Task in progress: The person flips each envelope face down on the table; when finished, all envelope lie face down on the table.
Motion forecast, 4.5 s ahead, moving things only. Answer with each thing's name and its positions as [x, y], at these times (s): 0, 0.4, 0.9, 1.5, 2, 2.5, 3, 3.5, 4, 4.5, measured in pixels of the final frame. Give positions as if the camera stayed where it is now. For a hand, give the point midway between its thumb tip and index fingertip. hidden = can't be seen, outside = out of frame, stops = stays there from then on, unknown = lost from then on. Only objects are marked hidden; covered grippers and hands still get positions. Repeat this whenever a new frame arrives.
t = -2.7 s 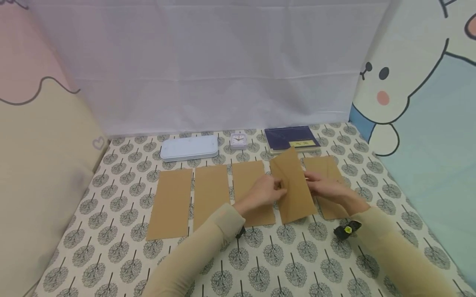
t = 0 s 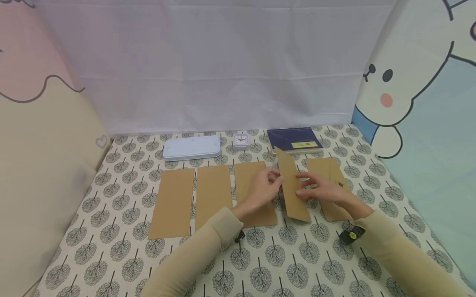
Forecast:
left hand: [282, 177] [277, 181] [275, 188] [276, 198] [277, 198] [282, 188] [307, 191] [321, 192] [323, 195] [323, 200]
right hand: [295, 183] [297, 186] [298, 187] [298, 187] [298, 187] [304, 182] [324, 180] [336, 181] [341, 184] [340, 186]

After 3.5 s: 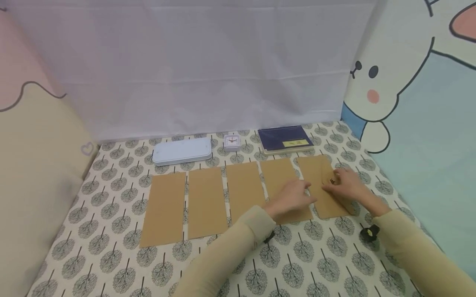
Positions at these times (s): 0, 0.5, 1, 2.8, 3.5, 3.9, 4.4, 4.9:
brown paper envelope: [324, 186] [324, 186] [325, 185] [325, 177] [327, 175] [326, 177] [326, 181] [323, 183]
left hand: [313, 191] [316, 194] [316, 198] [328, 172] [333, 169] [328, 173] [320, 190] [315, 203]

